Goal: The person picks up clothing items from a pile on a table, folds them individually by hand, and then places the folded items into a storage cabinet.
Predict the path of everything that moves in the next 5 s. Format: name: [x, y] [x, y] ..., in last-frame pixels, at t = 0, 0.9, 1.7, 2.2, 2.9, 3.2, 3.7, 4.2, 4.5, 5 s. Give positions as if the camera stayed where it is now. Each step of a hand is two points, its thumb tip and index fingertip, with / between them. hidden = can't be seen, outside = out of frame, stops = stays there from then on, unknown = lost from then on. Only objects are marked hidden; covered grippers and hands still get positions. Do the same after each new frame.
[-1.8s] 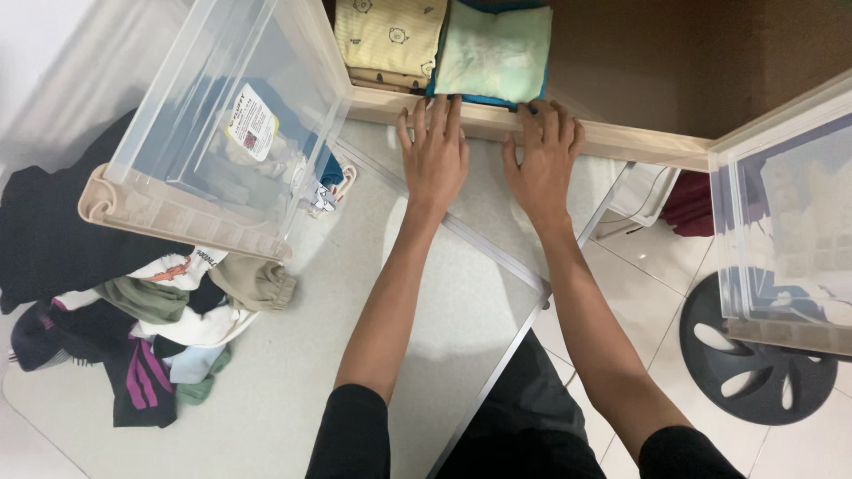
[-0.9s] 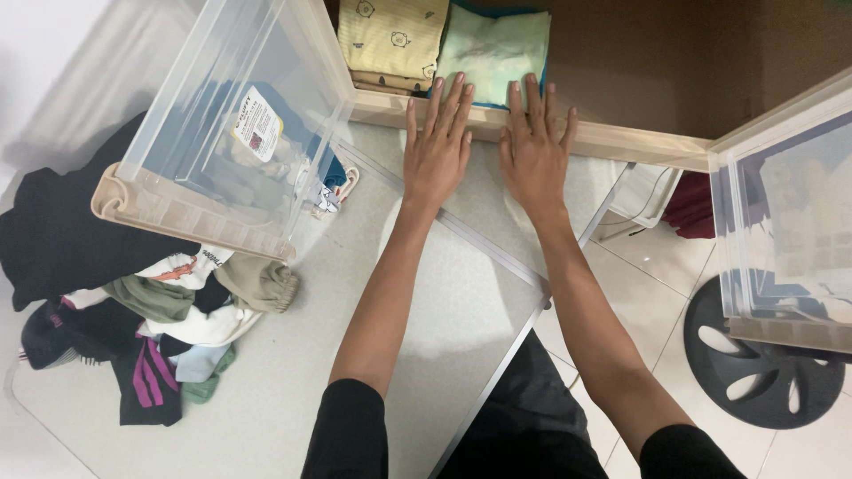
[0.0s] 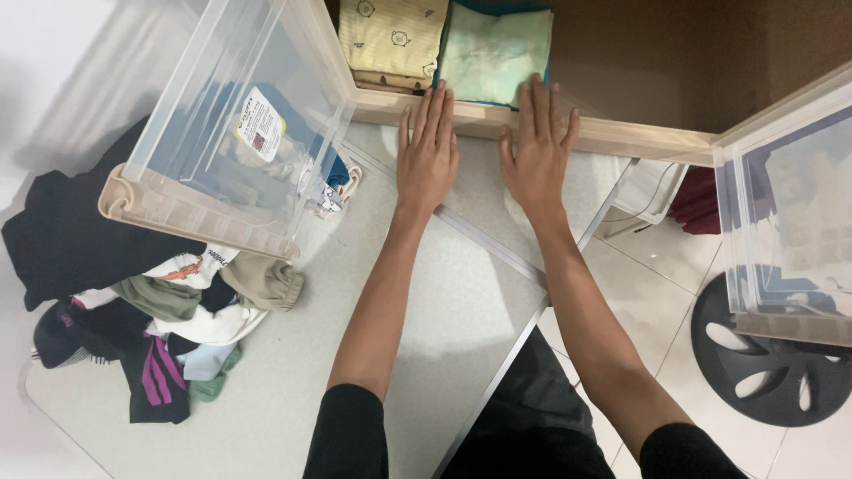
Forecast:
white crocodile-print shirt: [186, 269] [186, 269] [186, 269] [186, 269] [186, 269] [186, 275] [186, 286] [165, 298] [191, 301] [196, 299]
dark navy garment: [77, 232] [77, 232] [77, 232] [77, 232] [77, 232] [80, 223] [94, 230] [103, 227] [103, 251] [96, 273]
left hand: [451, 135]/[448, 90] [472, 116]/[452, 69] [349, 321]/[353, 307] [246, 409]/[247, 396] [133, 408]/[114, 399] [84, 333]/[44, 315] [72, 328]/[41, 329] outside outside [75, 383]/[18, 379]
right hand: [509, 131]/[527, 83] [506, 102]/[528, 67] [382, 288]/[368, 289] [282, 365]/[275, 366] [149, 378]/[125, 369] [118, 350]/[109, 316] [117, 345]/[111, 322] [183, 381]/[176, 379] [221, 388]/[218, 383] [136, 371]/[111, 322]

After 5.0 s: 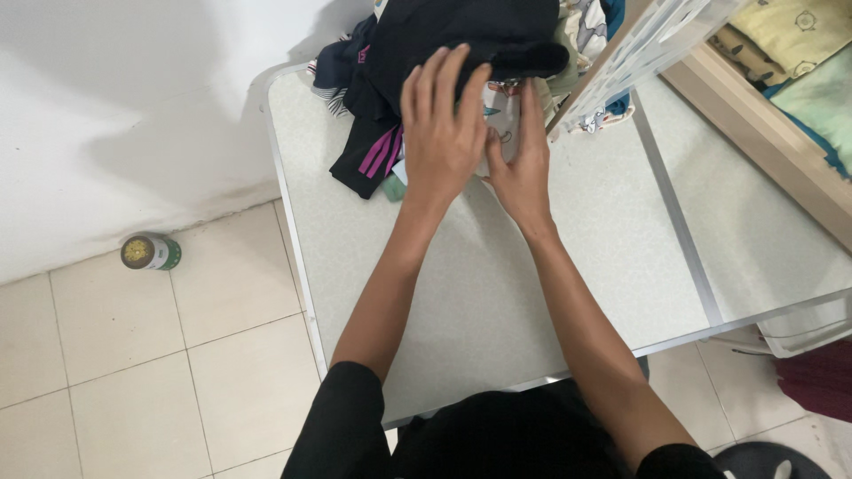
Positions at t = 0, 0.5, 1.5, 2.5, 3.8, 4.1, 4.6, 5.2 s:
white crocodile-print shirt: [501, 117] [486, 126] [513, 131] [532, 167] [660, 304] [667, 292] [648, 283] [655, 312]
dark navy garment: [459, 37] [441, 44] [412, 63] [409, 88] stops
left hand: [476, 102]/[483, 66] [431, 74]/[462, 24] [448, 96]/[440, 70] [513, 228]/[527, 204] [609, 247]/[611, 232] [606, 234]/[624, 211] [608, 257]/[617, 238] [609, 274]/[612, 270]
right hand: [489, 130]/[527, 80] [483, 126]/[507, 90] [537, 161]/[538, 144] [555, 202]/[570, 170] [765, 294]/[779, 285] [764, 290]/[782, 278] [702, 297]/[709, 272] [734, 302]/[729, 293]

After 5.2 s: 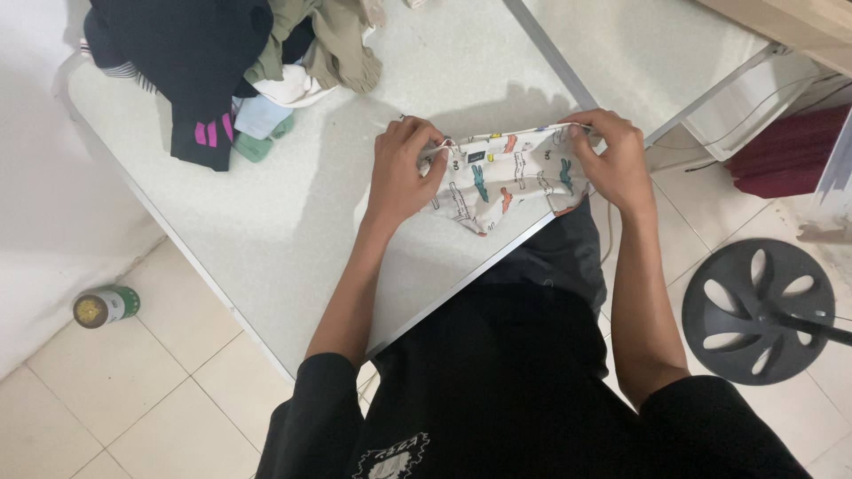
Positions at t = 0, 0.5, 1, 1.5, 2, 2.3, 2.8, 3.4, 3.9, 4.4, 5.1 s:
white crocodile-print shirt: [501, 173] [499, 166] [508, 136] [493, 113] [503, 95] [506, 76] [506, 73] [510, 71] [515, 71] [511, 69] [507, 71]
left hand: [441, 154]/[439, 148] [444, 144]/[433, 132] [445, 70]/[449, 74] [468, 134]/[462, 96] [483, 134]/[471, 88] [483, 108]/[477, 62] [423, 126]/[422, 115] [446, 136]/[449, 109] [476, 144]/[468, 102] [462, 128]/[470, 107] [471, 128]/[476, 112]
right hand: [573, 128]/[566, 120] [577, 110]/[568, 103] [607, 62]/[591, 46] [525, 115]/[525, 91] [530, 111]/[539, 74] [534, 91]/[545, 51] [533, 83]/[542, 48] [477, 163]/[467, 147] [483, 141]/[491, 132] [497, 133]/[497, 128] [488, 146]/[495, 129]

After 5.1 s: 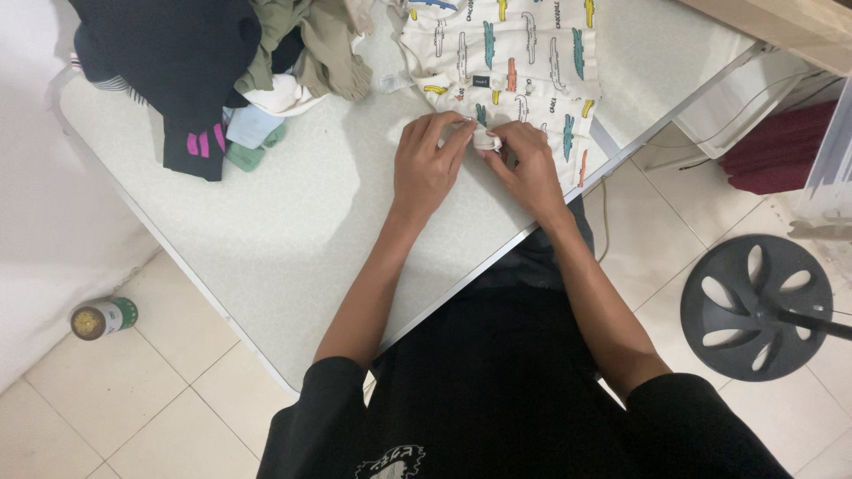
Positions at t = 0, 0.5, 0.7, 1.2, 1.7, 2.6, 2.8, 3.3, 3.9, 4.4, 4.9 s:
white crocodile-print shirt: [502, 81] [503, 81] [504, 81] [501, 82] [503, 97] [500, 120] [502, 118] [500, 121] [506, 125] stops
left hand: [466, 139]/[471, 123] [473, 165]/[453, 139] [455, 167]/[451, 141] [440, 193]/[464, 165] [453, 202]/[459, 187] [484, 138]/[469, 94] [483, 141]/[470, 91] [480, 122]/[464, 80] [491, 92]/[493, 47] [492, 90]/[495, 43] [488, 98]/[491, 71]
right hand: [484, 156]/[491, 139] [487, 152]/[494, 144] [477, 163]/[486, 153] [501, 174]/[515, 123] [516, 182]/[517, 136] [513, 127]/[526, 88] [521, 128]/[538, 84] [515, 120]/[547, 70] [503, 95]/[531, 40] [549, 84]/[569, 37] [553, 93]/[565, 54]

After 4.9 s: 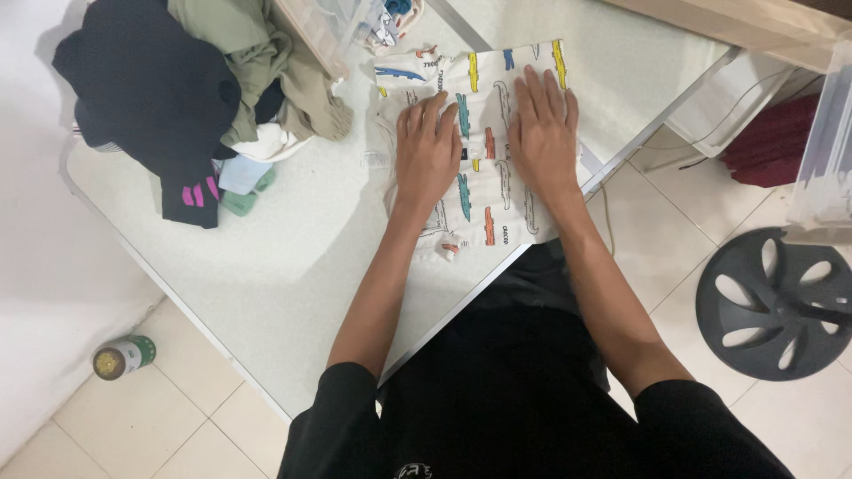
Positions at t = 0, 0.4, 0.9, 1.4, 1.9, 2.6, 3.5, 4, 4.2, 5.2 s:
white crocodile-print shirt: [479, 149] [471, 142] [479, 124] [469, 122] [467, 122] [472, 124] [461, 129] [465, 128] stops
left hand: [453, 130]/[452, 105] [447, 158]/[430, 118] [450, 141]/[439, 99] [447, 165]/[440, 122] [462, 185]/[449, 140] [413, 185]/[389, 150] [442, 218]/[436, 210] [419, 214]/[422, 200] [412, 208]/[416, 196] [414, 194]/[413, 185]
right hand: [516, 118]/[522, 81] [502, 149]/[512, 108] [512, 127]/[519, 87] [483, 153]/[500, 103] [475, 178]/[492, 127] [506, 167]/[539, 122] [448, 230]/[442, 206] [468, 212]/[462, 192] [507, 202]/[496, 186] [503, 218]/[492, 195]

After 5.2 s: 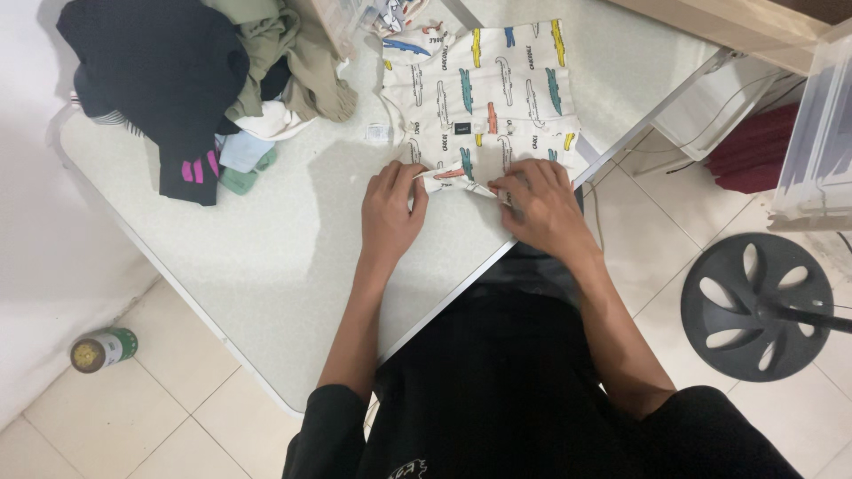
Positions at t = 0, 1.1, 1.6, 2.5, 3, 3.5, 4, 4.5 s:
white crocodile-print shirt: [478, 113] [481, 102] [475, 96] [474, 96] [460, 95] [454, 91] [453, 92] [472, 98]
left hand: [420, 181]/[419, 172] [420, 124]/[418, 100] [469, 135]/[451, 92] [424, 145]/[403, 103] [375, 154]/[366, 153] [371, 155]/[361, 159] [390, 149]/[382, 131] [450, 118]/[439, 82]
right hand: [506, 209]/[497, 185] [572, 133]/[571, 114] [509, 135]/[505, 106] [510, 129]/[538, 87] [470, 128]/[471, 100] [421, 107]/[421, 99] [469, 104]/[456, 96] [502, 111]/[503, 81]

